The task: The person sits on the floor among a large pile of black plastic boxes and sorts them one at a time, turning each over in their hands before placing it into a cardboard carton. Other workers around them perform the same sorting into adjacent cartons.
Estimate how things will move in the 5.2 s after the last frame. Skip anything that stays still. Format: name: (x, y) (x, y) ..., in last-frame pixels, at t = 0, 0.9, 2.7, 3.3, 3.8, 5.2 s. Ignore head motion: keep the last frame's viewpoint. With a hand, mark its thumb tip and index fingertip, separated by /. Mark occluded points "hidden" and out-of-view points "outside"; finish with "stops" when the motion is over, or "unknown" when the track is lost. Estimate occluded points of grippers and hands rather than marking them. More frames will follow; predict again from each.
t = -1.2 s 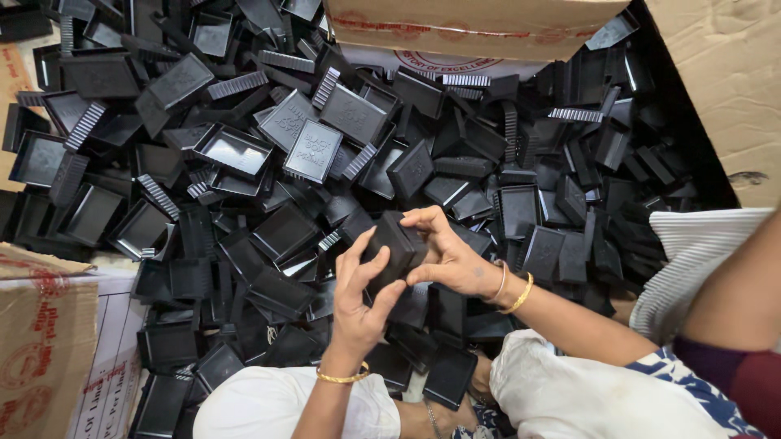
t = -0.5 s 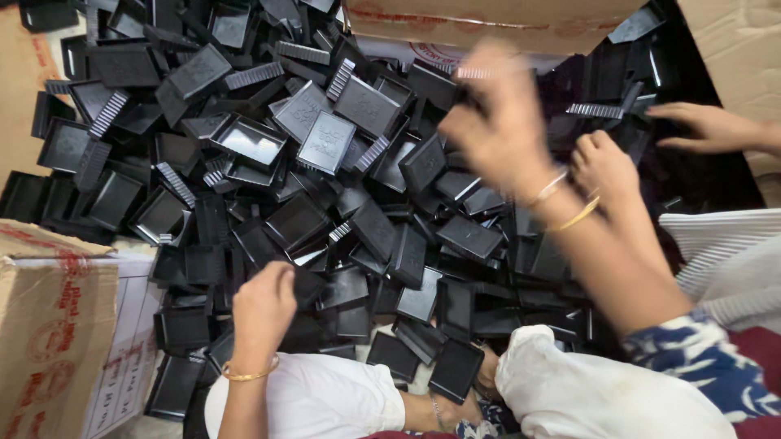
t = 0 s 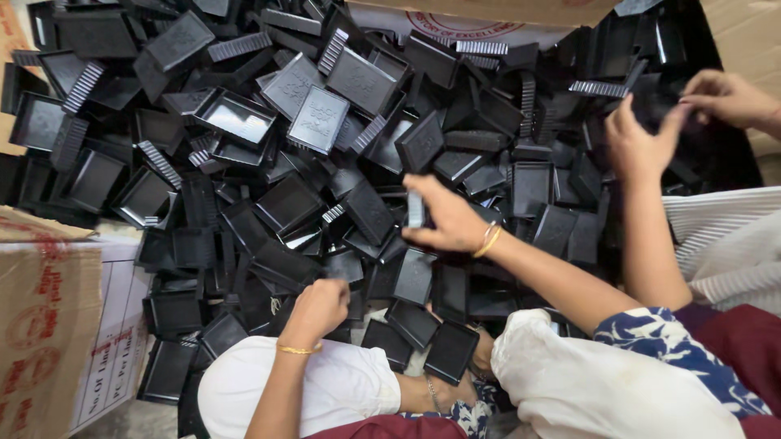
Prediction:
black plastic box: hidden hidden (411, 242) (411, 242) (435, 257) (398, 216)
left hand: (339, 300)/(340, 297) (348, 281)/(343, 267) (310, 250)/(302, 234) (382, 247)/(385, 240) (424, 219)/(425, 213) (395, 243)/(382, 215)

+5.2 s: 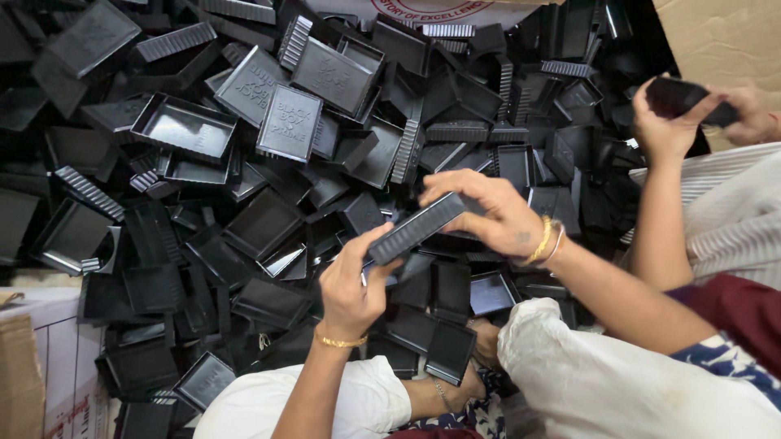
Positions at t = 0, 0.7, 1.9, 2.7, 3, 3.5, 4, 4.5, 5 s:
black plastic box: hidden (453, 220) (408, 219) hidden hidden hidden hidden hidden hidden
black plastic box: hidden hidden hidden (448, 219) (427, 202) (421, 207) (438, 230) (440, 233) (401, 194)
left hand: (390, 248)/(374, 220) (408, 253)/(403, 240) (402, 241)/(390, 209) (397, 230)/(387, 226) (400, 237)/(390, 233) (442, 252)/(435, 221) (443, 257)/(432, 222) (462, 270)/(446, 224) (380, 226)/(359, 194)
right hand: (444, 222)/(432, 197) (457, 245)/(452, 210) (435, 221)/(425, 169) (443, 253)/(442, 235) (437, 219)/(439, 198) (453, 194)/(437, 184) (491, 206)/(455, 191) (478, 212)/(448, 191) (451, 173)/(450, 148)

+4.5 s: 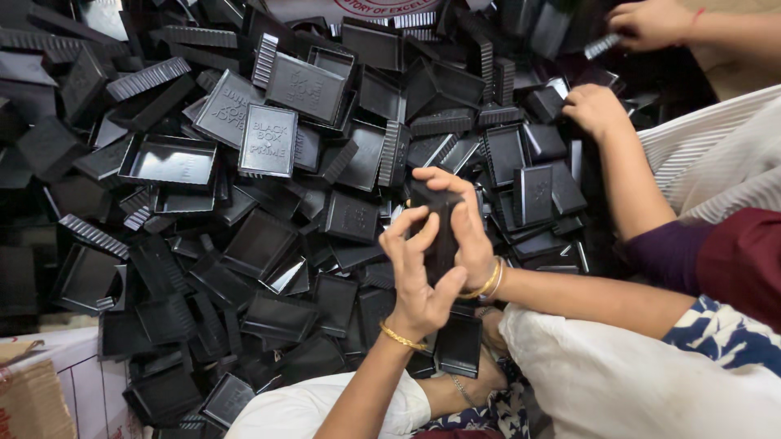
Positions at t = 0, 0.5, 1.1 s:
black plastic box: (434, 229) (390, 195) hidden
left hand: (462, 264)/(438, 220) (373, 231)/(348, 200) (368, 220)/(360, 202)
right hand: (469, 203)/(438, 185) (437, 166)/(433, 141) (386, 188)/(393, 136)

